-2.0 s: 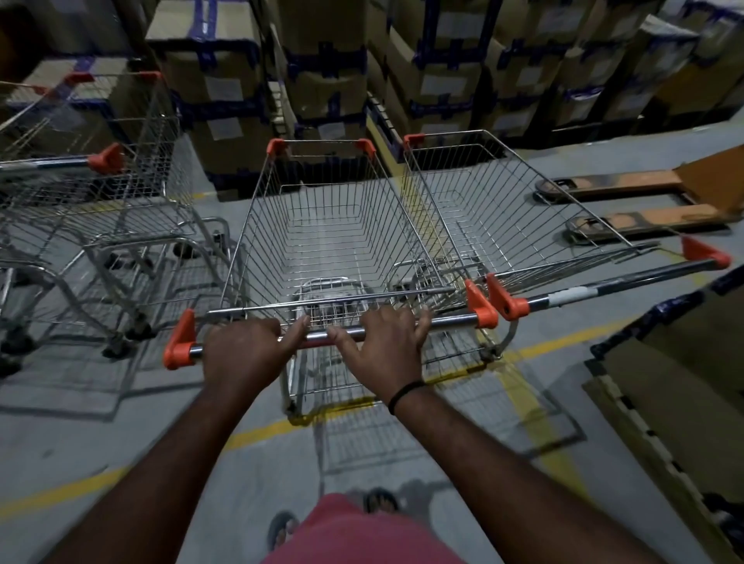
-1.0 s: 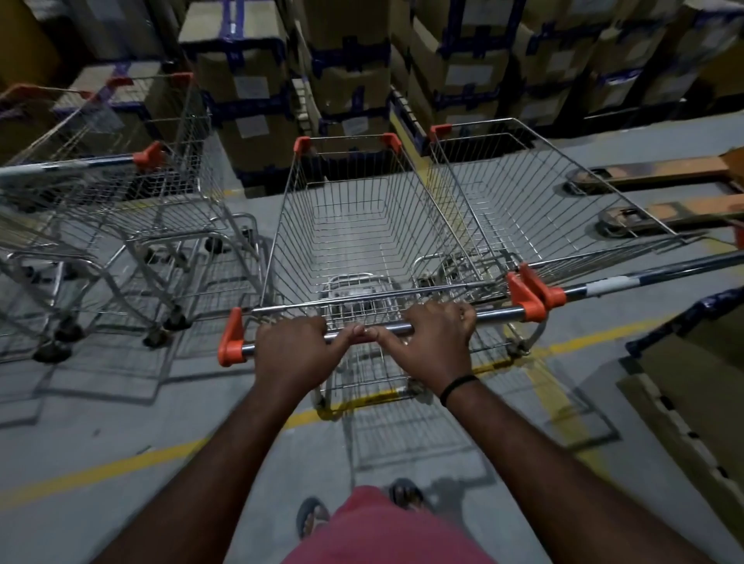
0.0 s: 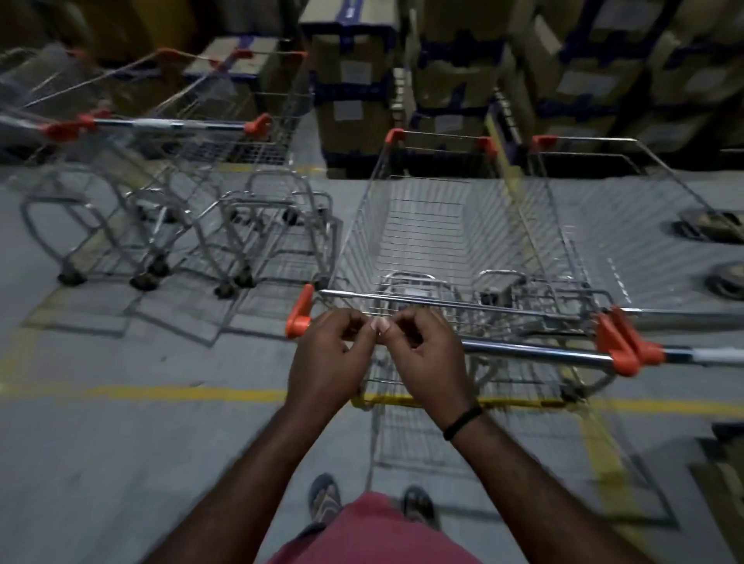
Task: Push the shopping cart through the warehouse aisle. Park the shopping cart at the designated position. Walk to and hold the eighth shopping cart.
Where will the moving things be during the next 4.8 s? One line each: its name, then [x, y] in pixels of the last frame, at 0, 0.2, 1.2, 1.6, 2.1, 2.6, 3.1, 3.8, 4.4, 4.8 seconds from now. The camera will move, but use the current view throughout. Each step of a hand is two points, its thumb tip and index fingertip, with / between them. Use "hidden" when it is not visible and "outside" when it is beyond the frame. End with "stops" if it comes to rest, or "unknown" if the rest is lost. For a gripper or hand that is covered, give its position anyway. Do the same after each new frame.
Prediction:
wire shopping cart with white handle label: [238, 131] [238, 131] [238, 131] [238, 131] [241, 131] [266, 133] [282, 124] [284, 140] [277, 162] [268, 183]
left hand: [376, 319]/[372, 329] [303, 350]/[307, 358] [57, 270]/[56, 278] [78, 183]/[81, 194] [123, 104]/[121, 108] [176, 111]/[181, 125] [204, 97]/[198, 116] [200, 127]/[194, 142] [170, 176]/[163, 185] [151, 210]/[139, 216]
right hand: [383, 320]/[390, 327] [317, 346]/[321, 354] [104, 259]/[112, 276] [102, 166]/[114, 186] [162, 99]/[176, 109] [223, 105]/[259, 125] [248, 91]/[279, 117] [243, 127]/[276, 144] [213, 169]/[253, 190] [194, 200]/[240, 222]

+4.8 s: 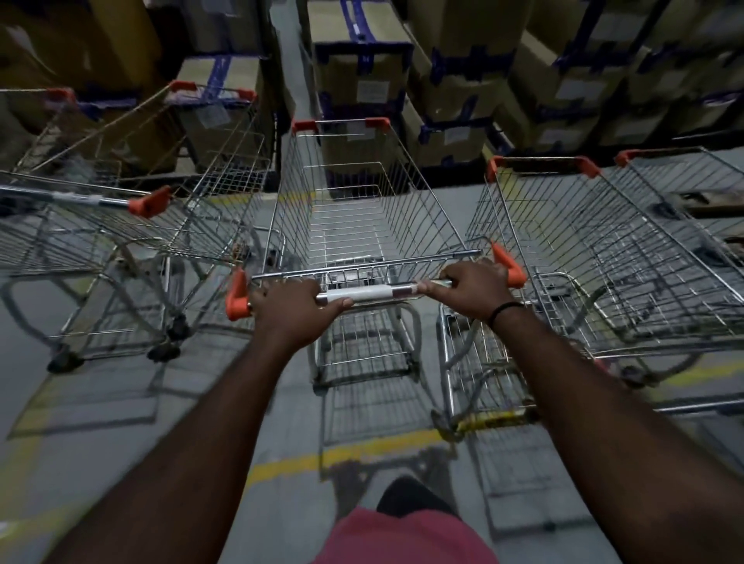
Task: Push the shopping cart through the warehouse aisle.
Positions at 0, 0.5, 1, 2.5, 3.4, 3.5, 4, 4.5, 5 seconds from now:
wire shopping cart with white handle label: [358, 227] [366, 256] [371, 280] [366, 326] [366, 333] stops
left hand: [349, 298]/[317, 304] [353, 348]/[318, 352] [355, 389]/[316, 397] [368, 483]/[317, 484] [373, 501]/[321, 506] [372, 501]/[320, 502] [368, 504]/[315, 507] [362, 509]/[314, 505] [359, 503]/[315, 495]
right hand: [418, 280]/[444, 292] [430, 328]/[452, 326] [441, 373]/[471, 373] [462, 456]/[498, 450] [467, 466]/[508, 464] [467, 471]/[501, 460] [477, 491]/[501, 465] [475, 495]/[497, 465] [469, 488]/[494, 466]

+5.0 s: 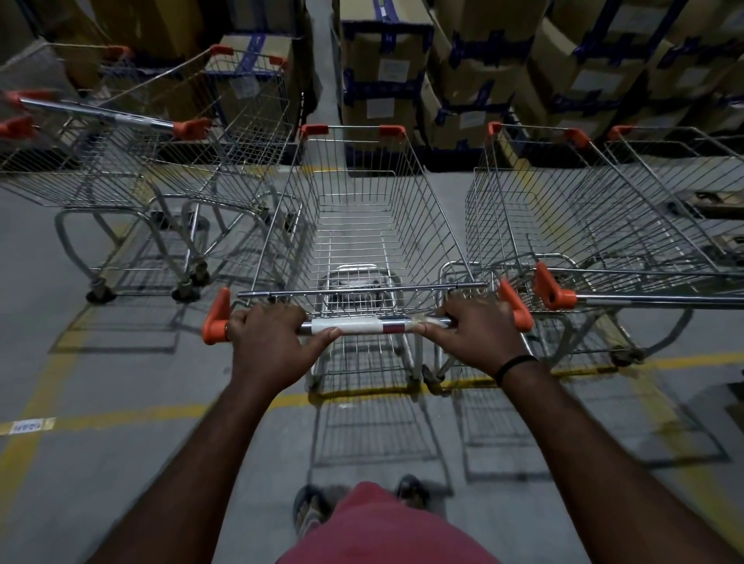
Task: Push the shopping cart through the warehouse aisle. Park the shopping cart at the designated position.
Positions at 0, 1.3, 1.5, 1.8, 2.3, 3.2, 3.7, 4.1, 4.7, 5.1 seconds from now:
wire shopping cart with white handle label: [360, 242] [362, 242] [363, 235] [367, 239] [368, 233] [374, 237] [374, 237] [378, 236] [405, 223] [405, 223]
left hand: [333, 327]/[303, 332] [348, 329]/[308, 338] [352, 316]/[314, 327] [345, 324]/[310, 331] [351, 315]/[318, 322] [367, 322]/[345, 293] [374, 313]/[348, 305] [360, 303]/[340, 319] [248, 208]/[244, 222] [77, 135]/[81, 151]
right hand: [416, 322]/[442, 325] [439, 328]/[467, 326] [445, 314]/[471, 316] [441, 324]/[471, 324] [444, 309]/[476, 315] [511, 275]/[523, 275] [490, 277]/[518, 270] [437, 280]/[449, 301] [290, 210]/[305, 221] [126, 133]/[152, 148]

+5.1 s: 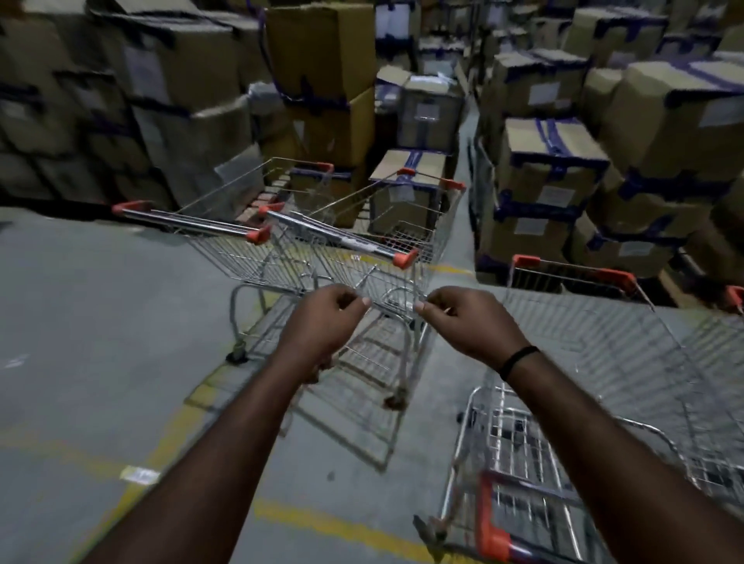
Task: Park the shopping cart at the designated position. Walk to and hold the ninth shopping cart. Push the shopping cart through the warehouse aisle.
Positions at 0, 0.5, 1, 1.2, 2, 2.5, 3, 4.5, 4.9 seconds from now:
wire shopping cart with worn handle sticker: [378, 242] [367, 238] [386, 244] [394, 235] [413, 230] [394, 253] [379, 276] [334, 342] [330, 356]
left hand: [368, 296]/[361, 308] [312, 218]/[307, 228] [340, 226]/[323, 238] [356, 224]/[349, 233] [358, 216]/[351, 224] [341, 259]/[334, 267] [314, 304]/[295, 311] [217, 436]/[213, 430] [212, 468]/[192, 467]
right hand: [414, 302]/[424, 312] [336, 242]/[350, 252] [347, 238]/[367, 247] [374, 232]/[397, 244] [400, 227]/[423, 243] [351, 256]/[379, 279] [310, 304]/[355, 324] [293, 460]/[359, 478] [304, 508]/[368, 516]

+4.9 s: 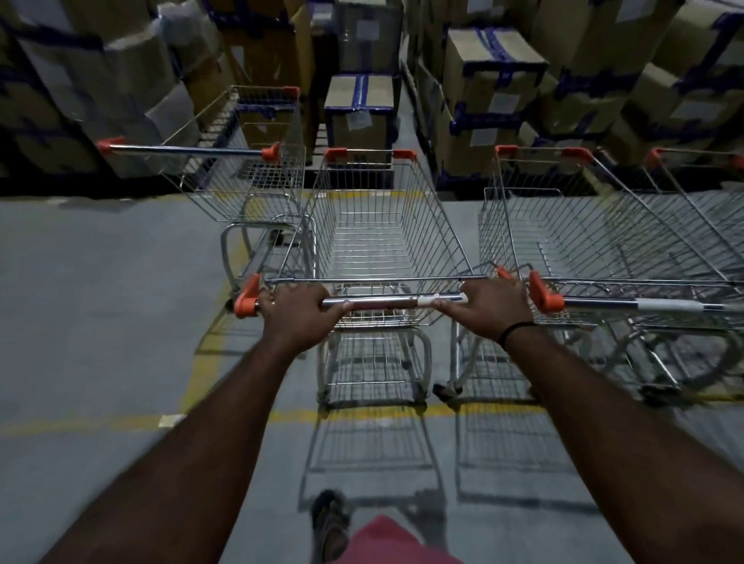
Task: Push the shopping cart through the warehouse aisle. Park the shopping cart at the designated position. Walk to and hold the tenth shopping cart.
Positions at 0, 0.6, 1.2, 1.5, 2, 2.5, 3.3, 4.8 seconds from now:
wire shopping cart with worn handle sticker: [372, 244] [373, 249] [372, 249] [372, 248] [372, 249] [395, 239] stops
wire shopping cart with plain chrome handle: [238, 154] [238, 154] [238, 154] [238, 154] [238, 154] [238, 154] [238, 154] [239, 128]
left hand: [351, 299]/[326, 310] [359, 313]/[333, 320] [361, 314]/[334, 324] [359, 312]/[334, 323] [359, 306]/[329, 314] [358, 282]/[337, 301] [143, 191]/[142, 207] [180, 131]/[180, 136]
right hand: [434, 300]/[467, 307] [447, 312]/[478, 320] [446, 311]/[481, 321] [445, 308]/[478, 319] [438, 301]/[467, 313] [367, 275]/[393, 299] [175, 180]/[212, 210] [206, 125]/[229, 145]

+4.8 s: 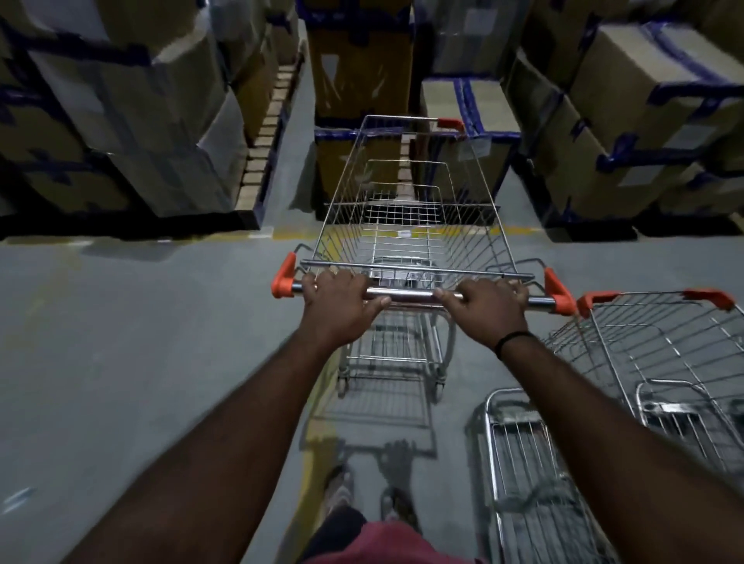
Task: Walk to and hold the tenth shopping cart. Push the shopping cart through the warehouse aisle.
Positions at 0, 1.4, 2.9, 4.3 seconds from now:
wire shopping cart with plain chrome handle: [409, 227] [409, 310] outside outside
left hand: [386, 297]/[368, 289] [395, 437]/[358, 438] outside outside
right hand: [438, 289]/[460, 309] [451, 446]/[491, 442] outside outside

